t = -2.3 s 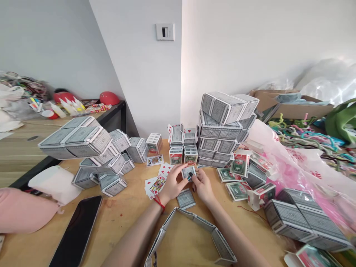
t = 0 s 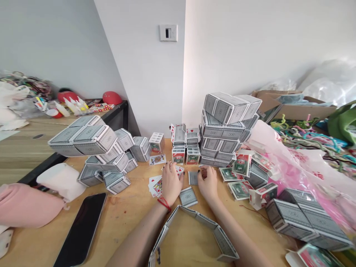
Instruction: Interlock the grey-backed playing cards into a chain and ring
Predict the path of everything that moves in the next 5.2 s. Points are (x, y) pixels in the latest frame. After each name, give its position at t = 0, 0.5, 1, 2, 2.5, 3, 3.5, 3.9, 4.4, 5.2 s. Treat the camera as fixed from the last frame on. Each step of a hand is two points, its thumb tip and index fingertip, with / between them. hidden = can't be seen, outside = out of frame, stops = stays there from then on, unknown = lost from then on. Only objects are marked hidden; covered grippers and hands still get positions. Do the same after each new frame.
red diamonds playing card: (179, 171) (184, 171) (192, 167) (195, 168) (198, 170) (196, 178) (183, 174) stops
red diamonds playing card: hidden hidden (180, 173) (177, 168) (182, 170) (188, 178) (190, 175) (190, 177) (190, 174) (190, 174)
left hand: (182, 174)/(179, 164) (188, 175)/(183, 164) (188, 179)/(181, 163) (181, 173)/(174, 161) (187, 178)/(181, 163) (193, 187)/(195, 169) (183, 173)/(182, 164) (183, 171)/(182, 170) (183, 171)/(180, 179) (182, 171)/(183, 168)
right hand: (201, 173)/(201, 169) (198, 171)/(196, 172) (200, 171)/(199, 176) (205, 169)/(203, 172) (210, 169)/(207, 173) (198, 172)/(196, 178) (197, 172)/(194, 172) stops

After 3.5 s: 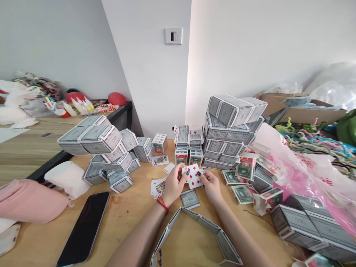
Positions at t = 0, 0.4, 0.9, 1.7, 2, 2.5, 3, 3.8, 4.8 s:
left hand: (185, 175)/(185, 165) (185, 173)/(185, 172) (185, 172)/(182, 181) (185, 172)/(186, 170) (185, 172)/(186, 170) (185, 172)/(186, 171) (184, 172)/(186, 171) (186, 173)/(187, 168) (185, 171)/(188, 174)

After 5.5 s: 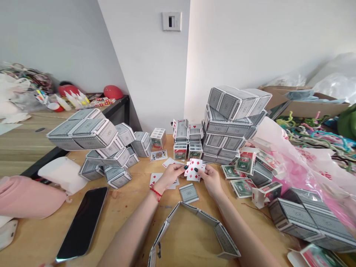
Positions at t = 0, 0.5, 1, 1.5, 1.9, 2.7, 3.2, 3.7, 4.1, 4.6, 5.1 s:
red diamonds playing card: (187, 170) (202, 168) (202, 169) (201, 170) (199, 172) (198, 172) (198, 171) (197, 171) (196, 170) (193, 172) (195, 174)
left hand: (188, 168)/(188, 173) (192, 169)/(191, 171) (192, 170)/(189, 174) (189, 168)/(187, 175) (187, 168)/(187, 175) (188, 167)/(185, 179) (186, 166)/(184, 173) (185, 165)/(183, 173) (188, 168)/(186, 175) (190, 170)/(190, 175) (194, 173)/(193, 177)
right hand: (198, 170)/(198, 168) (197, 170)/(198, 168) (197, 171)/(198, 169) (196, 172)/(199, 171) (194, 173)/(199, 175) (194, 171)/(195, 173) (197, 171)/(195, 166) (196, 170)/(193, 169) (197, 171)/(193, 170) (198, 172)/(197, 173) (200, 168)/(199, 176)

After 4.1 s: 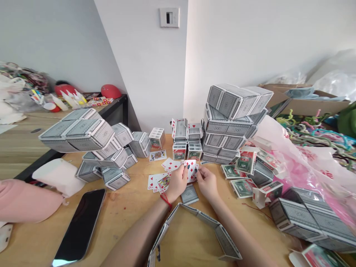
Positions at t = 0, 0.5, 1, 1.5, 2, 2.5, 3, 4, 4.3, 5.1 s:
left hand: (187, 169)/(186, 176) (190, 171)/(189, 176) (193, 174)/(193, 177) (182, 167)/(183, 172) (184, 168)/(185, 174) (184, 167)/(184, 174) (184, 165)/(182, 174) (186, 168)/(182, 176) (194, 174)/(194, 171) (191, 169)/(192, 172)
right hand: (196, 171)/(193, 170) (198, 172)/(196, 173) (200, 169)/(199, 176) (194, 170)/(191, 172) (194, 173)/(193, 175) (195, 170)/(194, 175) (195, 168)/(190, 172) (189, 175)/(192, 181) (190, 178)/(189, 183) (186, 176)/(188, 185)

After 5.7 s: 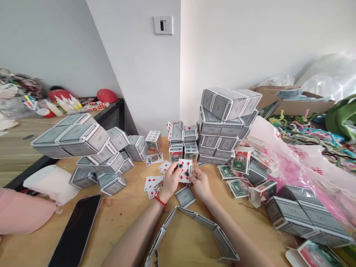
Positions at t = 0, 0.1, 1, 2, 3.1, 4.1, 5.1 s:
red diamonds playing card: (186, 170) (186, 170) (186, 173) (188, 175) (188, 177) (186, 177) (185, 178)
red diamonds playing card: (185, 171) (185, 171) (186, 174) (188, 176) (188, 179) (185, 178) (184, 180)
right hand: (187, 173)/(188, 174) (188, 173)/(189, 170) (191, 172)/(193, 168) (193, 171)/(193, 168) (194, 171)/(194, 171) (191, 169)/(191, 172) (188, 172)/(189, 176)

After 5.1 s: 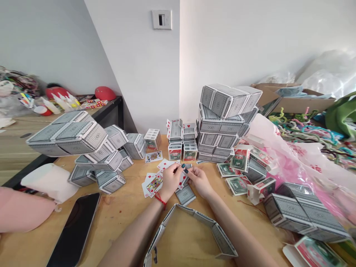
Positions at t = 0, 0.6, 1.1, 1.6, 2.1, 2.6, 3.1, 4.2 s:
red diamonds playing card: (184, 176) (185, 177) (186, 177) (183, 175) (184, 167) (183, 168) (183, 174) (184, 170)
red diamonds playing card: (183, 178) (185, 179) (185, 179) (183, 176) (184, 168) (183, 170) (183, 176) (184, 172)
left hand: (182, 167)/(183, 172) (184, 169)/(183, 174) (184, 169)/(183, 174) (182, 165)/(183, 170) (179, 165)/(179, 164) (179, 165)/(181, 164) stops
right hand: (186, 170)/(188, 174) (186, 171)/(189, 175) (187, 172)/(190, 176) (187, 171)/(189, 173) (190, 168)/(189, 169) (188, 168)/(188, 165) (185, 170)/(185, 170) (189, 167)/(190, 164)

